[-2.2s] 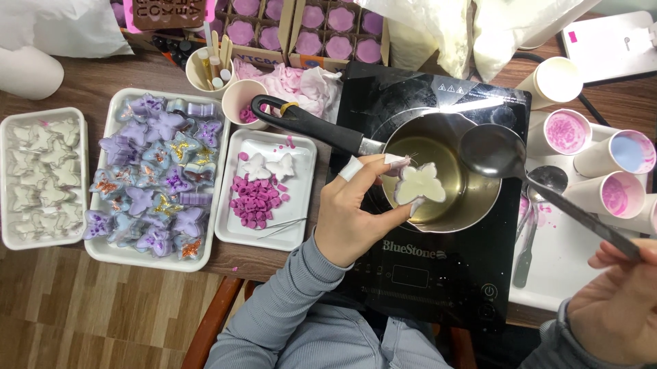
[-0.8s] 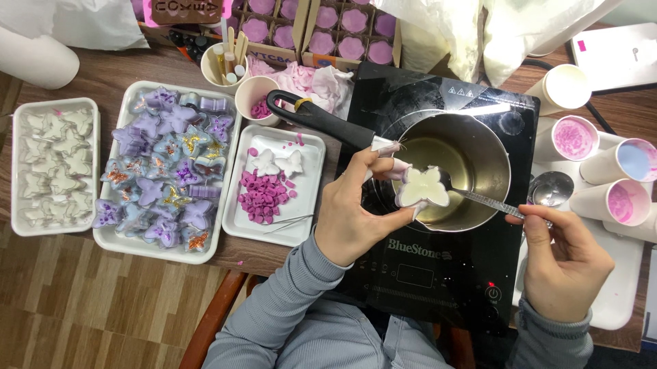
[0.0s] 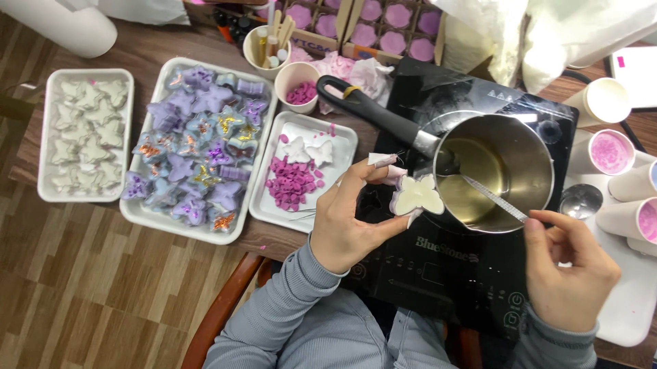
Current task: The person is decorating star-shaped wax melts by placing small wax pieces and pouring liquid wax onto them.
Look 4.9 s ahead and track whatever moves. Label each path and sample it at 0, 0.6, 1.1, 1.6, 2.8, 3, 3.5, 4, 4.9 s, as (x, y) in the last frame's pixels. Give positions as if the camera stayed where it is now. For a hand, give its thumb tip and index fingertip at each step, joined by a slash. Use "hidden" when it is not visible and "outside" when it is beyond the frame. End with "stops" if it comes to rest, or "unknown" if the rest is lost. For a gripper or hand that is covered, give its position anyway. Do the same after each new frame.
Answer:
white butterfly wax melt in mold: (418, 196) (346, 201) (281, 191) (273, 188) (273, 184) (272, 185) (272, 184) (269, 183) (291, 190)
metal tweezers: (305, 214) (305, 214) hidden hidden (301, 214) (302, 214) (303, 214) (304, 208) (285, 201)
small pink wax piece: hidden hidden hidden hidden hidden hidden hidden (290, 204) (270, 196)
left hand: (411, 215)/(389, 155) (345, 220)/(310, 170) (282, 209)/(245, 172) (276, 203)/(240, 170) (275, 201)/(238, 165) (274, 202)/(238, 166) (274, 201)/(237, 165) (271, 201)/(236, 166) (291, 209)/(253, 170)
right hand: (531, 220)/(537, 213) (414, 210)/(418, 209) (317, 230)/(317, 214) (328, 220)/(327, 216) (312, 220)/(314, 213) (313, 220)/(314, 212) (313, 218)/(317, 213) (324, 218)/(323, 208) (313, 213)/(311, 201)

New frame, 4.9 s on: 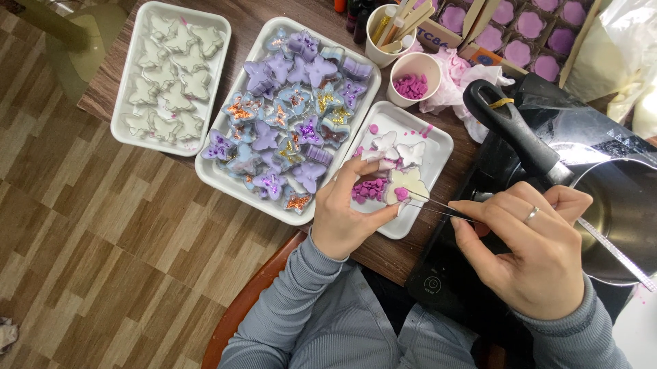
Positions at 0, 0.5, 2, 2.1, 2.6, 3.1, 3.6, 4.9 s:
white butterfly wax melt in mold: (407, 187) (407, 187) (407, 187) (407, 187) (408, 187) (397, 182) (386, 174) (375, 167)
metal tweezers: (443, 208) (443, 208) (444, 209) (444, 210) (445, 210) (463, 195) (422, 201) (400, 186)
small pink wax piece: (401, 193) (399, 193) (400, 193) (400, 193) (400, 192) (389, 187) (377, 179) (366, 173)
left hand: (396, 206)/(369, 156) (398, 208)/(370, 159) (398, 208)/(368, 161) (398, 209)/(367, 160) (398, 209)/(370, 159) (390, 202)/(361, 153) (378, 194)/(347, 147) (370, 186)/(334, 139)
right hand: (455, 224)/(457, 211) (454, 222)/(456, 209) (459, 225)/(462, 214) (459, 224)/(462, 213) (459, 223)/(463, 214) (484, 209)/(486, 204) (420, 207)/(424, 202) (400, 193)/(407, 192)

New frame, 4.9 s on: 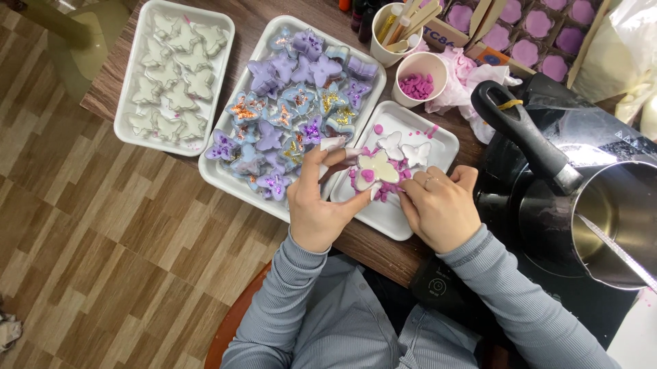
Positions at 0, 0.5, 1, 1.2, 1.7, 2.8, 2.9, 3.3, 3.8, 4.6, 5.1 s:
metal tweezers: (401, 188) (398, 186) (401, 198) (398, 202) (403, 209) (405, 211) (405, 212) (430, 207) (453, 199) (444, 195) (441, 192)
small pink wax piece: hidden hidden hidden hidden hidden hidden hidden (401, 206) (411, 183) (403, 178) (398, 173)
right hand: (401, 195)/(409, 194) (396, 191)/(402, 186) (402, 204)/(406, 199) (399, 207)/(404, 202) (404, 216)/(410, 210) (404, 215)/(413, 217) (403, 216)/(412, 217) (431, 214)/(435, 209) (467, 212)/(468, 203) (458, 209)/(459, 202) (450, 204)/(453, 198)

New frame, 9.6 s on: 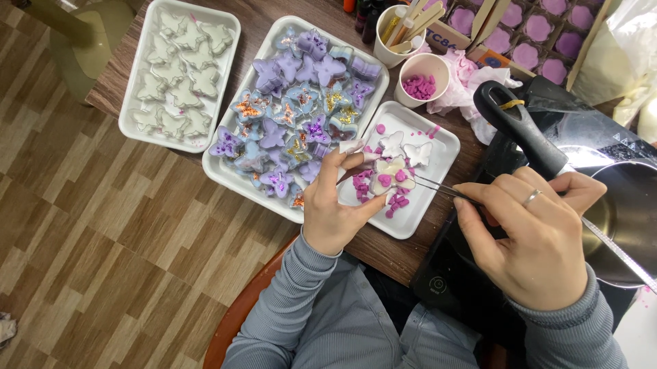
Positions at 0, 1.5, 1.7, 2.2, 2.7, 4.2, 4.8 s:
metal tweezers: (447, 190) (431, 191) (423, 193) (418, 193) (411, 185) (428, 178) (428, 178)
right hand: (458, 202)/(461, 196) (431, 196)/(436, 195) (421, 197)/(427, 196) (416, 196)/(423, 196) (410, 190)/(417, 187) (425, 181)/(432, 182) (425, 181)/(431, 182)

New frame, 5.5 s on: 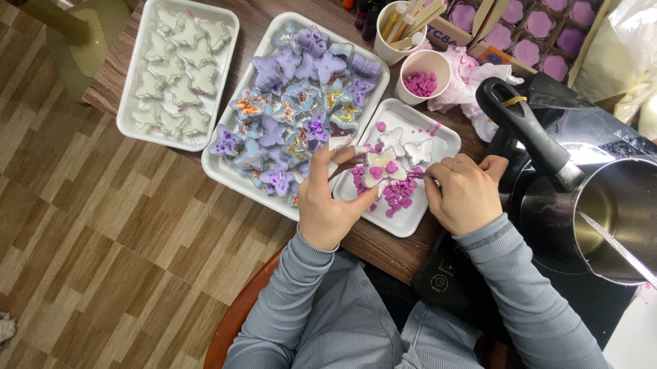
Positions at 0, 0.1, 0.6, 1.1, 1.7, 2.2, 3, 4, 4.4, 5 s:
white butterfly wax melt in mold: (383, 166) (383, 167) (383, 167) (382, 167) (378, 167) (390, 174) (395, 179) stops
metal tweezers: (427, 175) (428, 177) (427, 174) (419, 171) (447, 164) (443, 171) (439, 177) (439, 175) (444, 178) (444, 178)
small pink wax piece: (376, 172) (375, 172) (376, 173) (375, 174) (371, 172) (382, 178) (388, 183) stops
small pink wax piece: (391, 167) (391, 168) (391, 168) (390, 168) (385, 168) (398, 175) (404, 179) stops
small pink wax piece: hidden hidden hidden hidden (406, 153) (398, 161) (392, 170) stops
left hand: (378, 189)/(331, 140) (379, 189)/(331, 141) (377, 189)/(335, 142) (376, 188)/(333, 141) (372, 188)/(328, 142) (383, 194)/(343, 146) (388, 199)/(355, 147) stops
right hand: (425, 180)/(432, 180) (427, 181)/(433, 180) (426, 178)/(431, 179) (418, 176)/(423, 176) (461, 172)/(463, 164) (465, 181)/(462, 170) (458, 185)/(454, 176) (456, 183)/(457, 174) (461, 185)/(463, 178) (460, 185)/(464, 180)

